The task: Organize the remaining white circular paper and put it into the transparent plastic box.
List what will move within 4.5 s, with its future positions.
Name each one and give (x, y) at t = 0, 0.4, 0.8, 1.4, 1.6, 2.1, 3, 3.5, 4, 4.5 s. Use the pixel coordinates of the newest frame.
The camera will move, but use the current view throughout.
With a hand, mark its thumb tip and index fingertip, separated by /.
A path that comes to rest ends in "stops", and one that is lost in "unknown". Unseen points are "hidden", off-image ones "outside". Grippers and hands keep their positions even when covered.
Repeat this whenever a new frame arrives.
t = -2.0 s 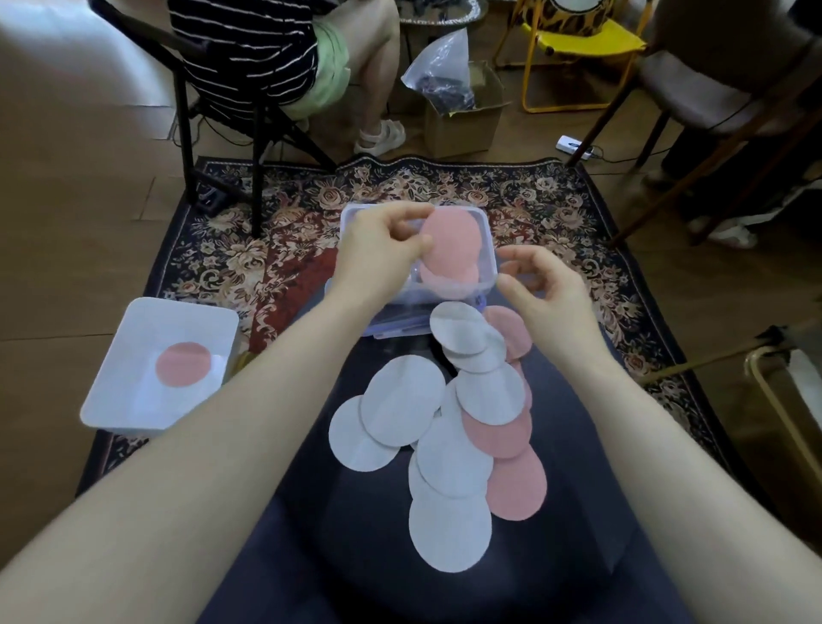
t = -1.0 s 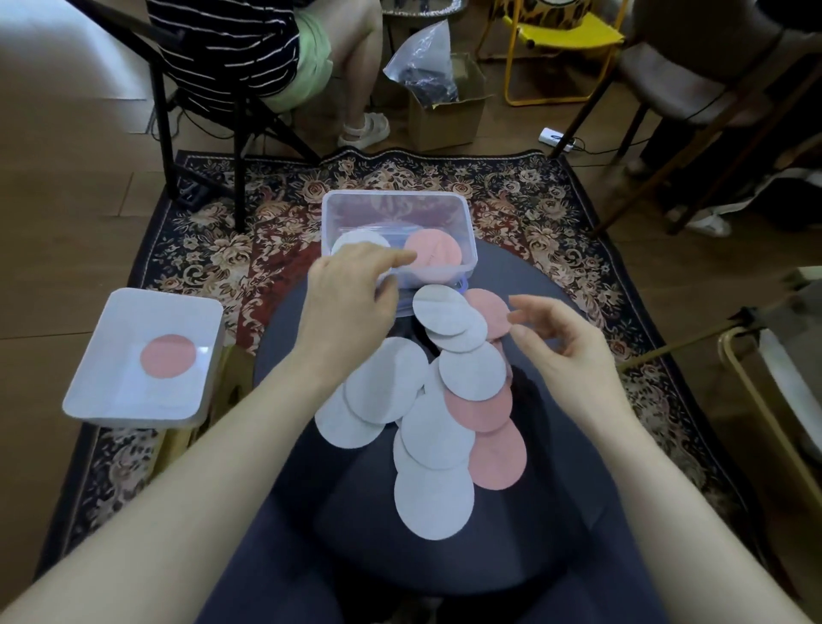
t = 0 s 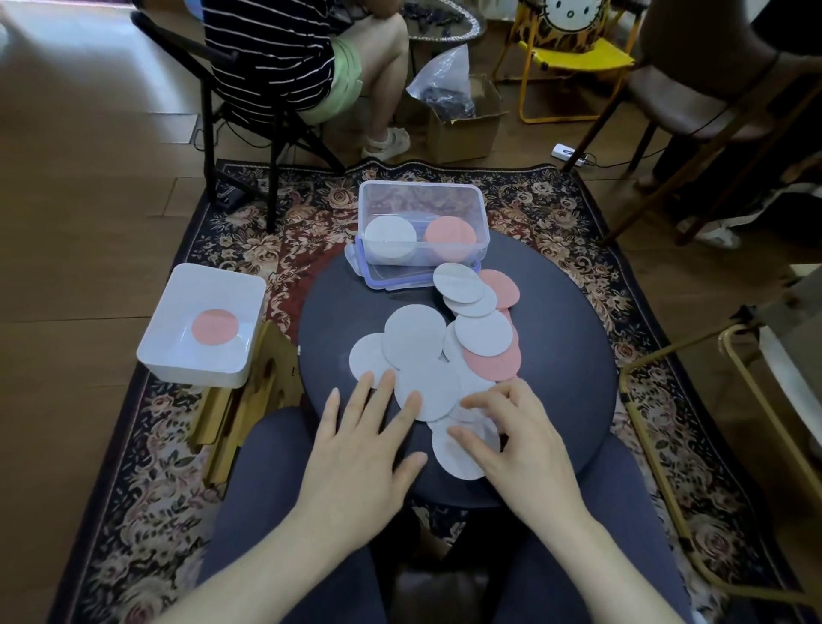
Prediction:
stack of white paper circles: (428, 389) (429, 388) (431, 382) (397, 424) (398, 425) (392, 428) (395, 418) stops
left hand: (419, 455)/(410, 409) (406, 419)/(405, 368) (378, 384)/(395, 380) (396, 424)/(403, 403) (399, 434)/(404, 405) (393, 421)/(397, 412) (387, 413)/(398, 402) (384, 409)/(393, 399) (382, 408)/(393, 401) (387, 404)/(400, 399)
right hand: (452, 428)/(460, 407) (414, 403)/(441, 362) (449, 398)/(460, 399) (464, 443)/(486, 426) (441, 462)/(492, 429) (503, 444)/(505, 426) (459, 397)/(494, 381) (471, 404)/(503, 371) (487, 414)/(486, 383) (458, 424)/(457, 426)

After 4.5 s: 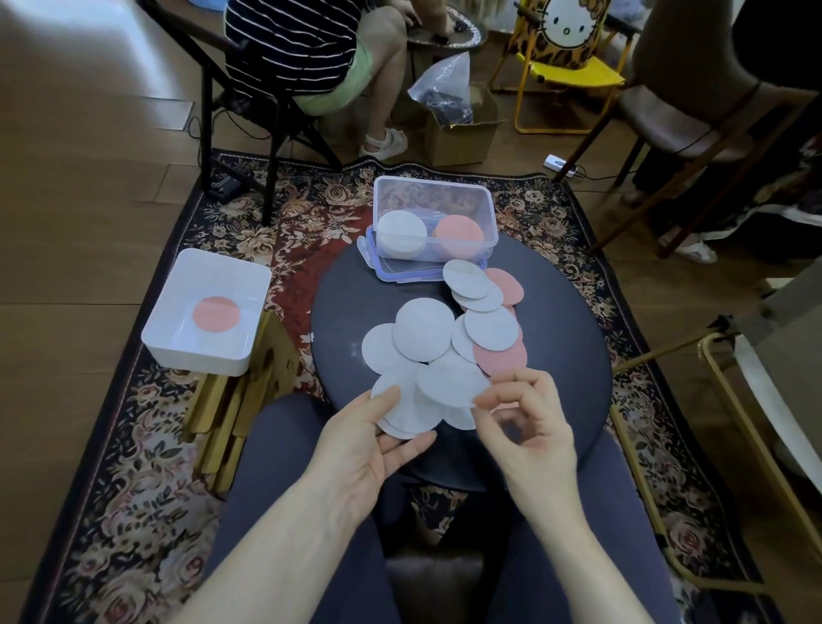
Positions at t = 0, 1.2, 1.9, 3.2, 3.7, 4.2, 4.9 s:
stack of white paper circles: (407, 401) (394, 389) (431, 399) (434, 397) (431, 379) (436, 247) (402, 227)
left hand: (403, 390)/(416, 386) (393, 388)/(388, 372) (423, 398)/(423, 383) (408, 400)/(422, 371) (406, 379)/(424, 363) (410, 254)/(418, 210) (389, 254)/(388, 220)
right hand: (472, 410)/(475, 411) (467, 399)/(487, 400) (453, 402)/(465, 384) (450, 408)/(449, 400) (452, 391)/(459, 381) (463, 265)/(469, 253) (430, 228)/(426, 222)

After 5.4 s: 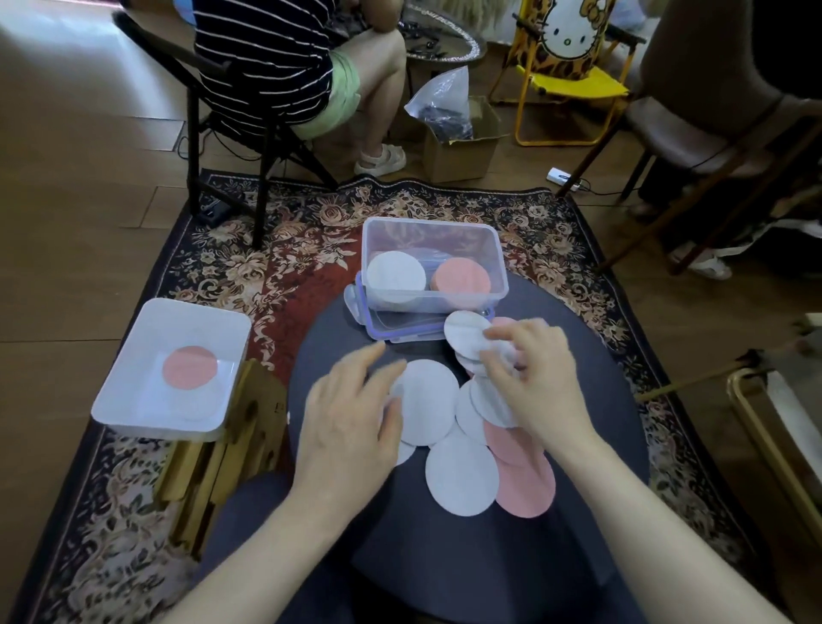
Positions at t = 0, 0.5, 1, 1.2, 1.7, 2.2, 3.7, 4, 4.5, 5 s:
stack of white paper circles: hidden (463, 406) (463, 432) (459, 427) (525, 392) (376, 478) (403, 501) (391, 497) (396, 501) (419, 507)
left hand: (392, 402)/(400, 366) (428, 481)/(431, 433) (431, 545)/(434, 494) (427, 546)/(431, 492) (412, 487)/(430, 451) (385, 471)/(391, 465) (400, 499)/(402, 463) (384, 497)/(390, 468) (372, 478)/(392, 469) (408, 501)/(415, 475)
right hand: (485, 349)/(484, 343) (475, 467)/(467, 452) (492, 472)/(488, 444) (446, 459)/(463, 411) (543, 396)/(541, 429) (460, 477)/(469, 458) (488, 495)/(493, 471) (462, 527)/(498, 470) (526, 491)/(527, 481) (462, 490)/(461, 487)

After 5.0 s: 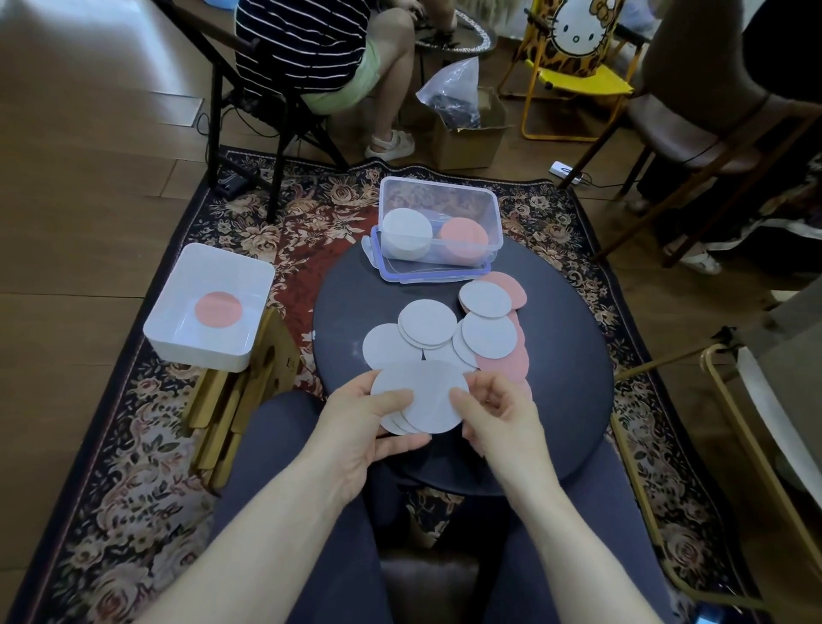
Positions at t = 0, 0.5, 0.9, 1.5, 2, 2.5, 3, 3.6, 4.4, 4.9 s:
stack of white paper circles: (421, 396) (411, 386) (410, 385) (426, 380) (440, 387) (451, 404) (452, 401) (450, 398) (431, 225) (412, 226)
left hand: (412, 394)/(419, 377) (404, 388)/(403, 373) (404, 387)/(402, 371) (408, 385)/(409, 373) (428, 394)/(434, 369) (436, 402)/(454, 384) (426, 401)/(434, 398) (412, 406)/(433, 370) (404, 256)/(388, 205) (389, 274)/(372, 216)
right hand: (456, 389)/(455, 387) (469, 369)/(495, 343) (501, 360)/(501, 373) (470, 381)/(470, 382) (451, 400)/(447, 387) (449, 415)/(444, 401) (462, 413)/(456, 402) (465, 414)/(452, 396) (451, 234)/(462, 223) (432, 226)/(436, 218)

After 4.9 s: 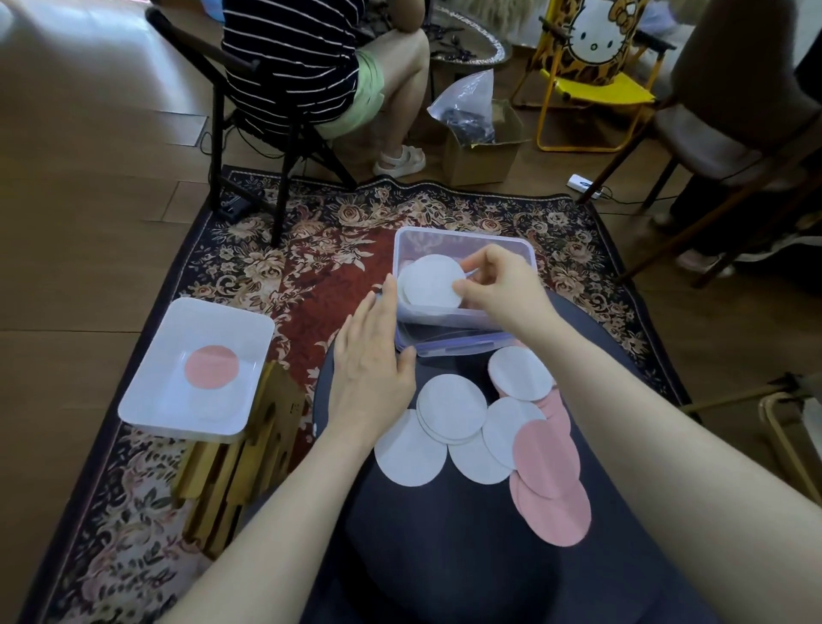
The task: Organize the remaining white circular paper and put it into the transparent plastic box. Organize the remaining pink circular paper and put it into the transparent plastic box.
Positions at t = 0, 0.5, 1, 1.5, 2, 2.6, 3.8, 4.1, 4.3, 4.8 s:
stack of pink paper circles: (546, 457) (546, 457) (546, 457) (565, 501) (579, 503) (534, 564) (466, 550) (498, 560) (497, 561) (481, 549)
left hand: (407, 343)/(386, 276) (401, 349)/(389, 280) (465, 443)/(457, 382) (497, 539)/(504, 475) (492, 541)/(497, 488) (487, 519)/(528, 533) (470, 560)/(480, 522) (476, 555)/(495, 531) (495, 574)/(499, 540) (477, 567)/(478, 531)
right hand: (457, 282)/(462, 274) (528, 274)/(512, 261) (507, 467)/(501, 432) (537, 516)/(547, 447) (556, 525)/(600, 481) (563, 587)/(561, 589) (652, 533)/(655, 521) (549, 569)/(553, 565) (535, 567)/(542, 568) (564, 522)/(605, 495)

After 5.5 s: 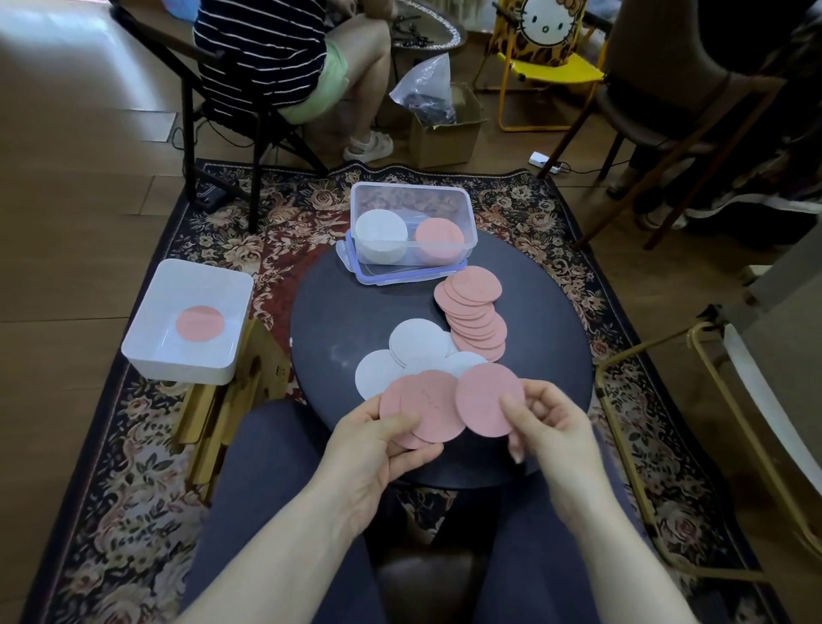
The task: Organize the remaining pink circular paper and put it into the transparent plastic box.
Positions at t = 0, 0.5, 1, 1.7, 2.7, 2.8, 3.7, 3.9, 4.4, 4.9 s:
stack of pink paper circles: (423, 408) (424, 384) (418, 378) (418, 380) (433, 364) (431, 365) (431, 362) (436, 318) (441, 205) (441, 231)
left hand: (419, 418)/(426, 401) (420, 382)/(419, 369) (416, 377)/(415, 355) (415, 379)/(416, 361) (408, 369)/(411, 363) (415, 368)/(421, 357) (405, 366)/(418, 351) (412, 321)/(421, 297) (419, 209)/(431, 181) (417, 221)/(423, 199)
right hand: (504, 397)/(503, 395) (474, 358)/(474, 355) (460, 292)/(487, 273) (490, 343)/(489, 334) (444, 371)/(438, 357) (442, 371)/(435, 358) (451, 370)/(437, 356) (455, 339)/(448, 320) (473, 241)/(475, 224) (451, 279)/(482, 244)

